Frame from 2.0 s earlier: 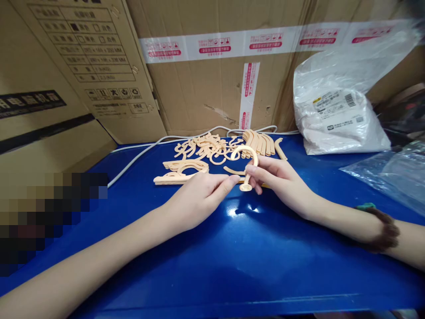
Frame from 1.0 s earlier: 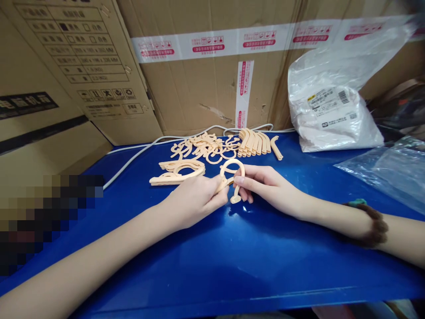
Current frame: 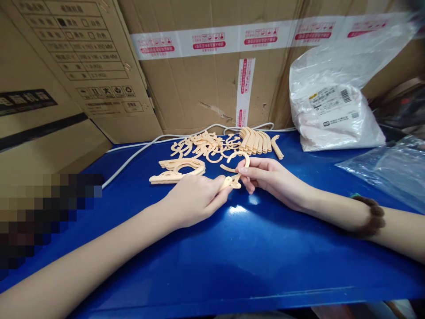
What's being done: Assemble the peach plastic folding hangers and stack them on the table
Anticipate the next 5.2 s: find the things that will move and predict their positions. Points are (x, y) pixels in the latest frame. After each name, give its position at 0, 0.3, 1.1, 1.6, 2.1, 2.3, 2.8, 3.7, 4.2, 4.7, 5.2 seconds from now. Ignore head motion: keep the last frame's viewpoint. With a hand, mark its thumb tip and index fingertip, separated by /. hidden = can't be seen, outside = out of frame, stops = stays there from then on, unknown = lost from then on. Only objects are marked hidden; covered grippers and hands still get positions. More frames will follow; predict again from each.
peach plastic hanger hook: (246, 160) (248, 160) (248, 159) (247, 160) (248, 159) (248, 159) (251, 157) (244, 160) (243, 161) (240, 166) (242, 164)
curved peach hanger arm: (225, 184) (225, 184) (225, 186) (225, 186) (225, 187) (226, 187) (226, 183) (226, 190) (230, 192) (228, 192) (227, 192)
left hand: (229, 188)/(215, 197) (229, 189)/(214, 196) (228, 190)/(215, 195) (229, 192)/(215, 198) (229, 192)/(216, 198) (230, 192)/(217, 198) (230, 188)/(227, 185) (229, 195)/(238, 178) (231, 198)/(245, 185) (231, 207)/(249, 192) (225, 201)/(241, 190)
right hand: (238, 170)/(241, 176) (240, 166)/(241, 171) (240, 168)/(237, 159) (239, 171)/(236, 160) (240, 169)/(237, 159) (241, 169)/(237, 160) (244, 168)/(243, 158) (240, 171)/(236, 161) (240, 174)/(236, 165) (237, 179)/(233, 173) (236, 177)/(239, 171)

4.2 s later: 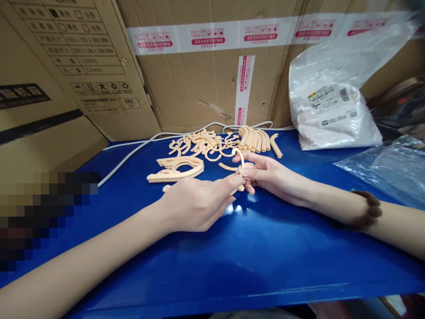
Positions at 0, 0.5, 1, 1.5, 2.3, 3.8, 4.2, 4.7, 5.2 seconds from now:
curved peach hanger arm: (229, 191) (227, 190) (226, 190) (221, 183) (225, 185) (222, 176) (227, 183) (229, 193) (230, 196)
left hand: (230, 196)/(244, 183) (230, 206)/(248, 190) (224, 199)/(240, 188) (225, 184)/(220, 181) (226, 187)/(216, 193) (223, 179)/(218, 180) (228, 188)/(224, 188) (233, 197)/(227, 197) (230, 197)/(223, 196)
right hand: (239, 172)/(235, 163) (236, 177)/(232, 171) (235, 175)/(238, 169) (236, 168)/(240, 164) (235, 177)/(243, 168) (238, 169)/(244, 170) (236, 177)/(242, 174) (235, 185)/(240, 181) (234, 186)/(240, 182)

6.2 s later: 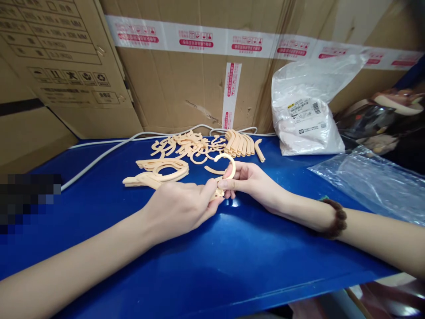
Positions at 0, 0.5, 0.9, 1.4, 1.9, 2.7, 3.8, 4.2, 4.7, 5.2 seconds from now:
peach plastic hanger hook: (232, 164) (234, 163) (232, 163) (233, 166) (220, 160) (210, 159) (213, 160) (212, 160) (213, 164) (211, 164)
curved peach hanger arm: (216, 194) (217, 191) (216, 193) (216, 193) (190, 210) (185, 209) (185, 210) (183, 209) (182, 211) (179, 215)
curved peach hanger arm: hidden hidden hidden hidden (240, 179) (217, 189) (225, 192) (221, 189) (220, 189) (221, 192)
left hand: (219, 193)/(210, 190) (219, 192)/(211, 191) (220, 196)/(213, 192) (217, 197)/(213, 189) (219, 194)/(218, 193) (213, 180)/(214, 185) (219, 179)/(221, 186) (216, 177)/(221, 180) (217, 180)/(220, 186) (217, 185)/(213, 185)
right hand: (216, 186)/(227, 184) (218, 183)/(228, 182) (216, 189)/(227, 184) (216, 191)/(228, 185) (246, 147)/(235, 160) (218, 189)/(218, 188) (217, 196)/(220, 196) (217, 194)/(223, 198) (217, 193)/(217, 188) (217, 197)/(226, 196)

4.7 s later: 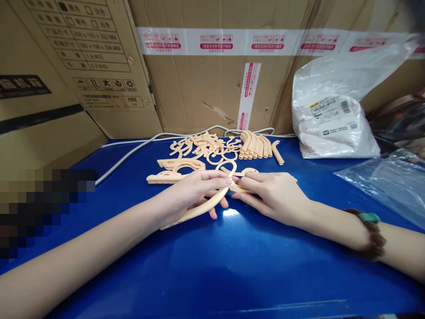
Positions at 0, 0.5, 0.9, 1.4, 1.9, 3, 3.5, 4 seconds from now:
right hand: (236, 193)/(235, 188) (236, 198)/(244, 197) (236, 200)/(244, 199) (237, 201)/(244, 201) (235, 195)/(242, 199) (236, 195)/(243, 194) (236, 199)/(242, 196) (237, 198)/(244, 199)

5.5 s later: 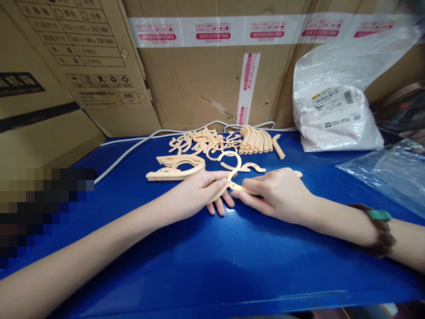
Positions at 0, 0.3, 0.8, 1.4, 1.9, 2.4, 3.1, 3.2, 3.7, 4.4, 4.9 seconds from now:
peach plastic hanger hook: (238, 159) (239, 159) (240, 161) (240, 158) (239, 154) (236, 155) (246, 163) (246, 163) (247, 167) (245, 170) (245, 171)
curved peach hanger arm: (214, 196) (215, 197) (218, 196) (221, 188) (219, 185) (233, 193) (254, 196) (257, 201) (260, 197) stops
curved peach hanger arm: (242, 189) (242, 188) (242, 189) (247, 179) (249, 163) (243, 150) (246, 153) (245, 153) (244, 158) (243, 162) (243, 165)
notched peach hanger extension: (244, 167) (244, 167) (244, 167) (244, 167) (244, 167) (244, 167) (244, 167) (238, 169) (236, 180) (231, 181) (226, 182)
left hand: (232, 182)/(236, 194) (234, 183)/(235, 197) (234, 183)/(235, 199) (226, 190)/(224, 188) (228, 187)/(229, 176) (233, 199)/(235, 185) (232, 197)/(244, 175) (236, 201)/(241, 172) (236, 192)/(228, 182) (222, 189)/(232, 184) (219, 184)/(226, 180)
right hand: (237, 192)/(256, 200) (237, 192)/(257, 200) (237, 192)/(255, 199) (232, 189)/(242, 169) (237, 186)/(238, 170) (246, 168)/(245, 175) (260, 163)/(251, 167) (259, 163)/(251, 168) (260, 164)/(252, 173) (257, 164)/(249, 164) (254, 165)/(247, 166)

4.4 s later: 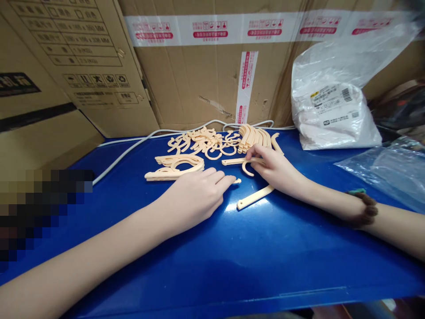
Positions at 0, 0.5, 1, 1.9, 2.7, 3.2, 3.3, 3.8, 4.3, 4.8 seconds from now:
peach plastic hanger hook: (244, 168) (244, 170) (244, 169) (254, 157) (252, 157) (250, 157) (249, 157) (248, 161) (245, 165) (248, 160)
curved peach hanger arm: (258, 195) (257, 195) (246, 201) (241, 194) (245, 179) stops
curved peach hanger arm: (242, 161) (242, 164) (239, 164) (260, 152) (253, 149) (253, 148) (252, 148) (251, 154) (248, 160) (251, 152)
notched peach hanger extension: (230, 180) (225, 181) (214, 171) (212, 173) (216, 180) (219, 183) stops
left hand: (221, 189)/(232, 183) (218, 183)/(226, 180) (218, 173)/(219, 161) (222, 174)/(220, 165) (220, 182)/(217, 182) (225, 191)/(214, 194) (229, 190)/(216, 193) (224, 185)/(213, 187) stops
right hand: (256, 163)/(248, 163) (253, 164)/(246, 165) (241, 192)/(251, 189) (238, 203)/(241, 197) (241, 184)/(243, 183) (240, 186)/(238, 181) (241, 188)/(238, 182) (240, 188)/(242, 187) (238, 191)/(245, 194) (241, 189)/(241, 187)

